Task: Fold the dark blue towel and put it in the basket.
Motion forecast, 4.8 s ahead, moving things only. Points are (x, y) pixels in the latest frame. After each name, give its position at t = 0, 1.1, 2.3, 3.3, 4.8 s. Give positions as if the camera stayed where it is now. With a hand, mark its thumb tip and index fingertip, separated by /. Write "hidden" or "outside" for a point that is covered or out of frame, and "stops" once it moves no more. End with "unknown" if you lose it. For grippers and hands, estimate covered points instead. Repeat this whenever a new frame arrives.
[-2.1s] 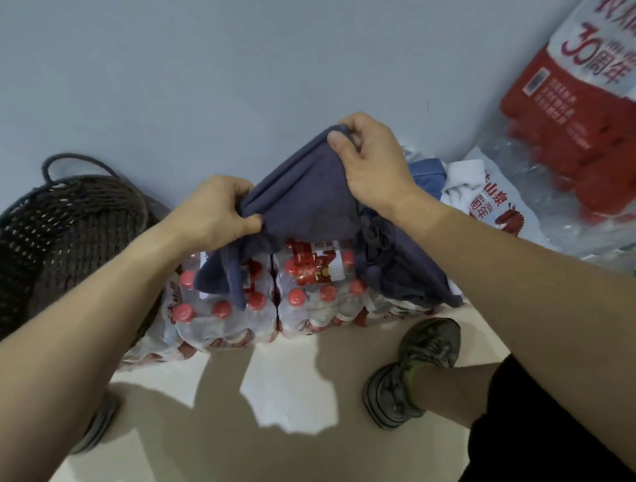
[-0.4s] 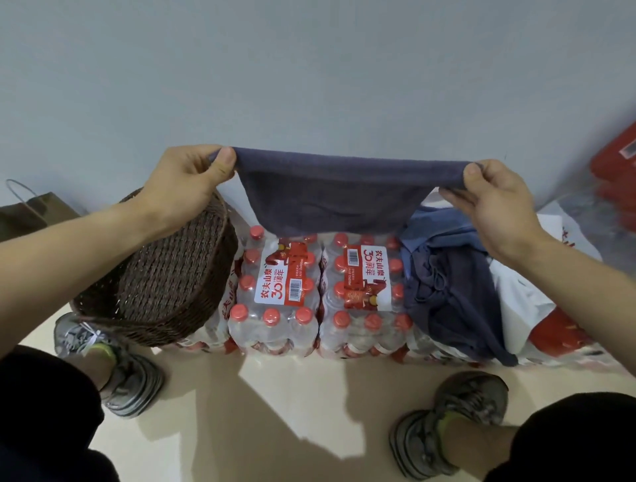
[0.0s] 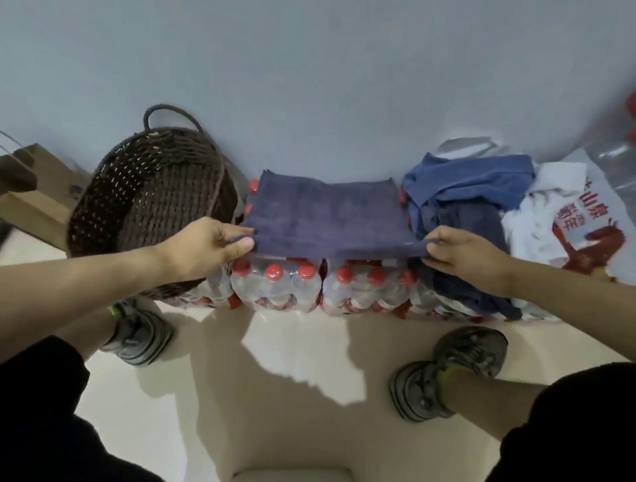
dark blue towel: (330, 217) (327, 252) (321, 254) (335, 248) (321, 249)
left hand: (251, 245)/(257, 240) (251, 214)/(247, 221) (272, 208)/(261, 215) (328, 258)/(319, 228) (314, 219)/(307, 214)
right hand: (426, 246)/(424, 249) (407, 233)/(401, 243) (386, 228)/(384, 229) (403, 227)/(409, 229) (324, 224)/(320, 210)

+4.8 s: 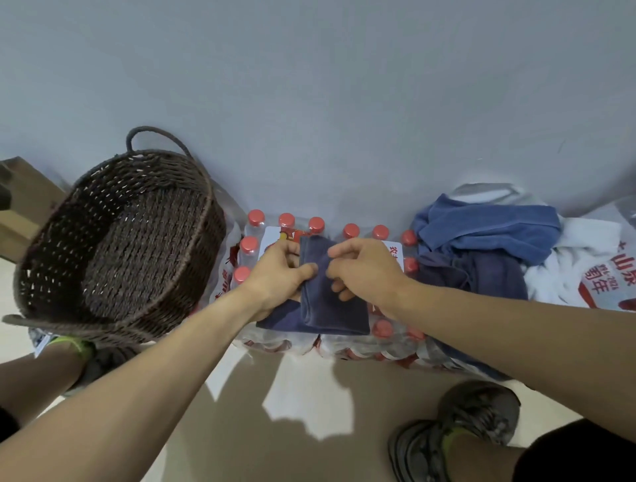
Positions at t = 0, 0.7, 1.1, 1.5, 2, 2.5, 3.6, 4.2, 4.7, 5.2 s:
dark blue towel: (323, 298) (296, 285) (326, 276) (345, 288) (376, 318) (375, 319) (371, 304) (371, 303) (367, 313) (368, 318)
left hand: (317, 263)/(310, 256) (280, 283)/(260, 286) (323, 279)/(312, 253) (348, 275)/(364, 243) (357, 295)/(372, 274) (353, 271)/(351, 274) (345, 334)/(346, 319) (347, 292)/(331, 289) (342, 302)/(332, 303) (345, 316)/(335, 313)
right hand: (329, 271)/(325, 254) (306, 309)/(306, 288) (331, 292)/(335, 243) (344, 293)/(363, 260) (412, 311)/(396, 305) (401, 302)/(398, 302) (386, 349)/(381, 325) (390, 297)/(399, 287) (385, 299)/(402, 293) (385, 300)/(394, 292)

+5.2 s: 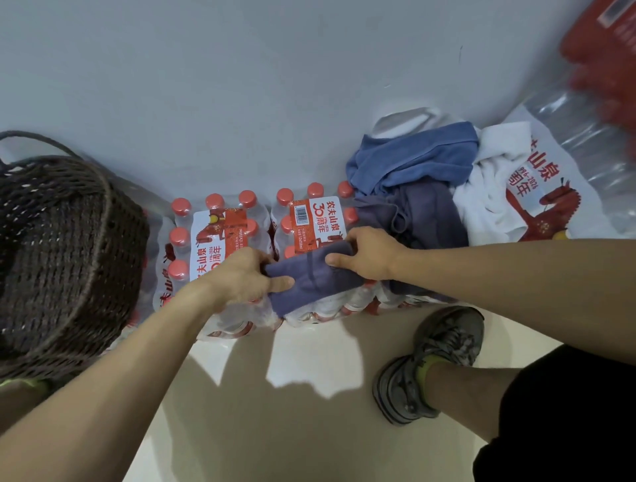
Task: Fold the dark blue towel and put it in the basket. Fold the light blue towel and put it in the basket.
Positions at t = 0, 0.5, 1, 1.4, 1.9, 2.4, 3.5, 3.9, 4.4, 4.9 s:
dark blue towel: (313, 277) (318, 282) (255, 250) (86, 267) (26, 283) (46, 319) stops
light blue towel: (413, 158) (413, 158) (413, 158) (413, 158) (413, 158) (413, 158) (413, 158) (409, 163) (403, 133) (367, 186)
left hand: (290, 281)/(279, 282) (304, 268)/(285, 287) (258, 194)/(240, 214) (27, 170)/(33, 205) outside (11, 301)/(29, 292) (314, 180)/(309, 187) (425, 181)/(407, 140) (448, 117)/(434, 109) (401, 162)/(389, 152)
right hand: (327, 256)/(338, 246) (334, 262)/(343, 252) (230, 281)/(241, 203) (36, 233)/(93, 253) (20, 273)/(44, 260) (49, 326)/(82, 297) (433, 143)/(437, 130) (429, 177)/(441, 141) (422, 137)/(425, 130) (397, 187)/(404, 180)

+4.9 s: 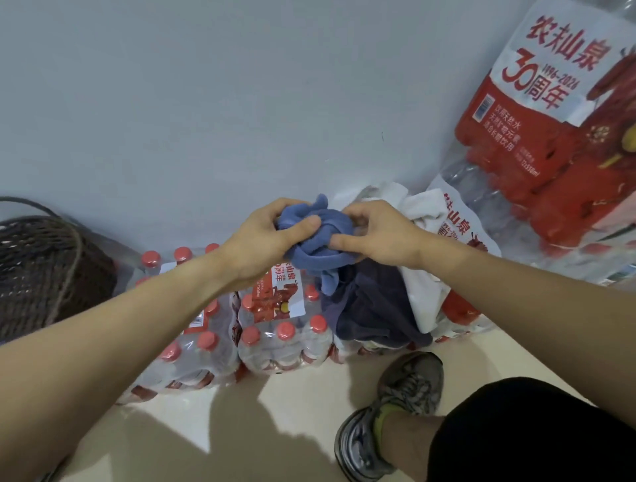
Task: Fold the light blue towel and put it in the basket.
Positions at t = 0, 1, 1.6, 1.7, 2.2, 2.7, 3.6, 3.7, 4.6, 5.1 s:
light blue towel: (318, 238) (189, 300) (192, 317) (197, 317) (232, 317) (241, 292) (224, 303) (220, 303) (229, 285) (249, 300)
left hand: (319, 222)/(317, 213) (101, 263)/(98, 286) (132, 268)/(98, 292) (135, 264)/(102, 284) (181, 295)/(174, 280) (184, 262)/(186, 232) (146, 218)/(169, 238) (147, 215)/(173, 233) (108, 204)/(117, 228) (133, 245)/(140, 250)
right hand: (326, 241)/(336, 234) (230, 306)/(229, 290) (265, 287)/(272, 288) (267, 280)/(283, 280) (266, 252)/(278, 257) (142, 226)/(126, 209) (160, 280)/(172, 272) (153, 276)/(165, 267) (261, 259)/(250, 265) (295, 269)/(267, 249)

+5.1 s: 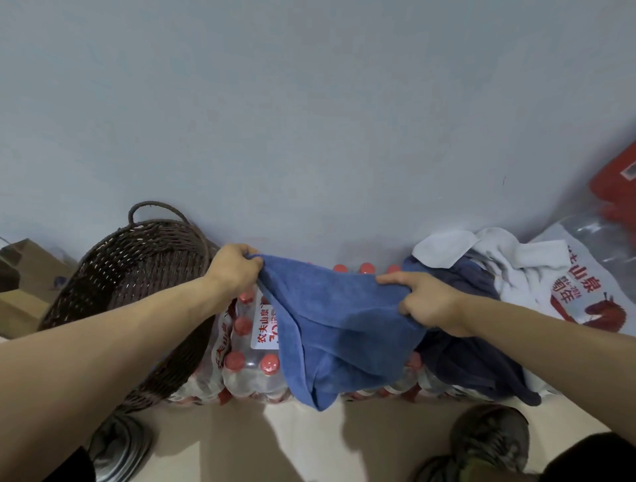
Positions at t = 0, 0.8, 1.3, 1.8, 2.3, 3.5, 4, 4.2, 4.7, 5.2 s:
light blue towel: (336, 323) (334, 331) (318, 325) (313, 326) (319, 324) (327, 329) (293, 315) (327, 349) (330, 343) (323, 346)
left hand: (254, 259)/(261, 265) (278, 331)/(269, 326) (264, 311)/(262, 283) (285, 312)/(268, 274) (285, 315)/(260, 269) (291, 320)/(277, 289) (384, 346)/(355, 335) (363, 318)/(347, 321) (339, 282)/(330, 288) (332, 289)/(313, 306)
right hand: (407, 304)/(376, 279) (377, 315)/(372, 305) (368, 320)/(373, 305) (359, 305)/(356, 307) (393, 358)/(397, 352) (398, 357)/(410, 351) (355, 316)/(379, 324) (349, 319)/(360, 305) (370, 385)/(390, 386) (386, 366)/(401, 369)

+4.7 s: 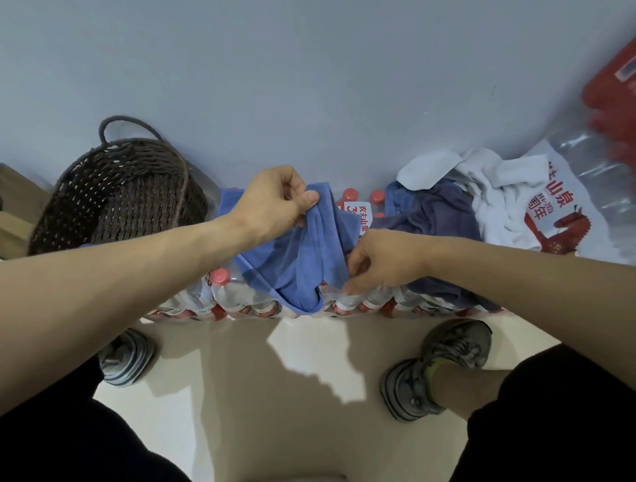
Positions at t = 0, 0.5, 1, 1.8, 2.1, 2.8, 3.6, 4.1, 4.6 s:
light blue towel: (303, 250) (299, 256) (308, 254) (323, 258) (292, 234) (306, 260) (308, 251) (306, 254) (302, 259)
left hand: (312, 194)/(303, 199) (308, 203)/(291, 222) (328, 225)/(330, 213) (316, 285)/(313, 284) (341, 286)/(313, 282) (273, 246)/(249, 218) (255, 229)/(237, 217) (234, 264)/(237, 271) (222, 261)/(219, 248)
right hand: (340, 287)/(358, 288) (357, 273)/(369, 273) (348, 285)/(374, 286) (331, 277)/(352, 287) (305, 244)/(307, 264) (345, 240)/(353, 245) (334, 250)/(364, 220) (340, 259)/(348, 237) (341, 288)/(347, 230)

